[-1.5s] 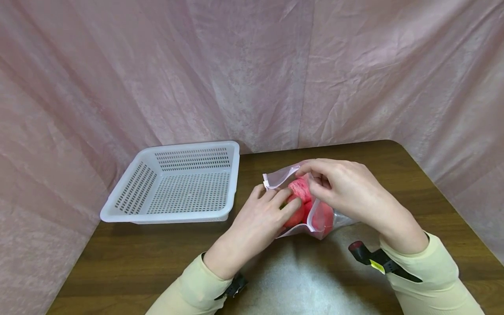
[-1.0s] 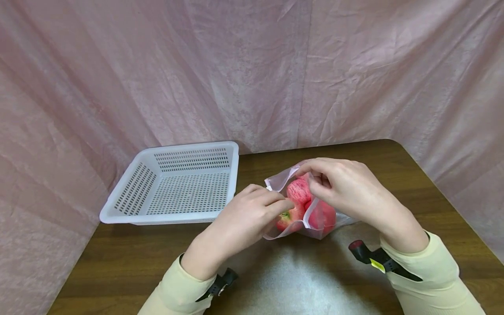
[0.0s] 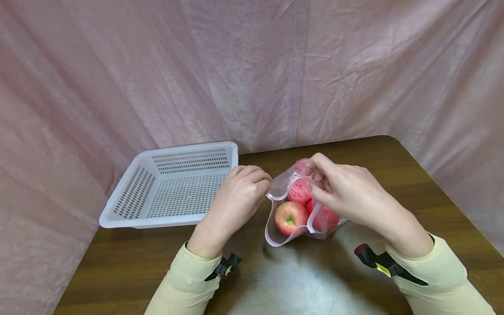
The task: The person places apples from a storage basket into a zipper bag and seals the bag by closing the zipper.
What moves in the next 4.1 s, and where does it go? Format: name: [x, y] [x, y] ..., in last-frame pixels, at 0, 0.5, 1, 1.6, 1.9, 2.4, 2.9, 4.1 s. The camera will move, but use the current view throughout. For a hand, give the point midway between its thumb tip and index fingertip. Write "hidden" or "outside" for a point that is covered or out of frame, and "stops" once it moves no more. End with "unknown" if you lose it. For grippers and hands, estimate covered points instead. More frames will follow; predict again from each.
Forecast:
clear zipper bag of apples: [302, 203] [302, 205] [308, 206] [307, 205] [308, 199] [310, 187] [300, 180] [304, 185]
red-yellow apple: [291, 218] [291, 218] [291, 218] [297, 229] [308, 219] [312, 196] [303, 187] [314, 199]
left hand: [264, 189] [263, 193] [263, 194] [260, 190] [255, 186] [249, 181] [244, 180] [258, 204]
right hand: [309, 180] [310, 213] [315, 254] [330, 236] [350, 217] [371, 191] [357, 171] [369, 203]

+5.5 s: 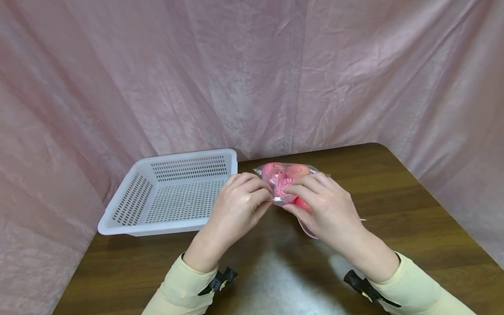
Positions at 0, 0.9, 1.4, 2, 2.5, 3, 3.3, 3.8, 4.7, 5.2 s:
left hand: [270, 198] [273, 197] [271, 195] [266, 192] [262, 191] [258, 189] [255, 187] [251, 186] [264, 189] [261, 189]

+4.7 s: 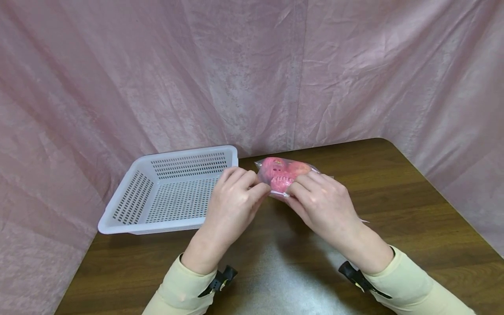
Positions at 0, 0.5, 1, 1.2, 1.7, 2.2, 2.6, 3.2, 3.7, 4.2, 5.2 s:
clear zipper bag of apples: [288, 179] [287, 180] [286, 182] [286, 182] [287, 183] [286, 184] [287, 184] [288, 185] [288, 187] [290, 188] [292, 191]
right hand: [285, 195] [289, 194] [292, 195] [292, 194] [293, 194] [295, 195] [295, 195] [301, 197] [304, 200] [310, 204] [323, 208]

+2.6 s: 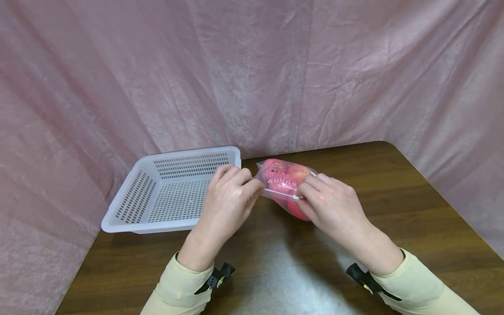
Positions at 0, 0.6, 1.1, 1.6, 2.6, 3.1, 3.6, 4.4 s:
clear zipper bag of apples: [290, 186] [291, 187] [291, 188] [293, 189] [295, 192] [296, 194] stops
left hand: [260, 186] [260, 187] [259, 188] [260, 189] [261, 194] [261, 197] stops
right hand: [298, 196] [303, 199] [307, 201] [313, 205] [325, 209] [334, 211] [341, 214] [351, 220]

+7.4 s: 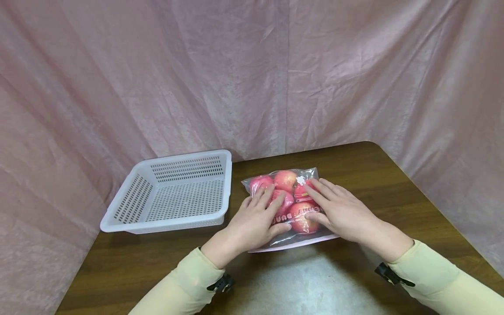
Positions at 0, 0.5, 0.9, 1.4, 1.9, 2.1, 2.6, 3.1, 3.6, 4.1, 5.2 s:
clear zipper bag of apples: [290, 208] [289, 211] [289, 213] [295, 208] [311, 197] [319, 193] [334, 183] [342, 177] [343, 178] [345, 177] hidden
red-yellow apple: [304, 218] [301, 220] [301, 221] [308, 217] [325, 208] [333, 203] [348, 193] [356, 187] [357, 187] [362, 186] hidden
left hand: [285, 210] [284, 221] [285, 226] [294, 221] [311, 209] [318, 204] [335, 193] [342, 187] stops
right hand: [303, 202] [298, 213] [299, 216] [308, 213] [325, 204] [333, 200] [349, 190] [357, 182] [356, 183] [361, 182] unknown

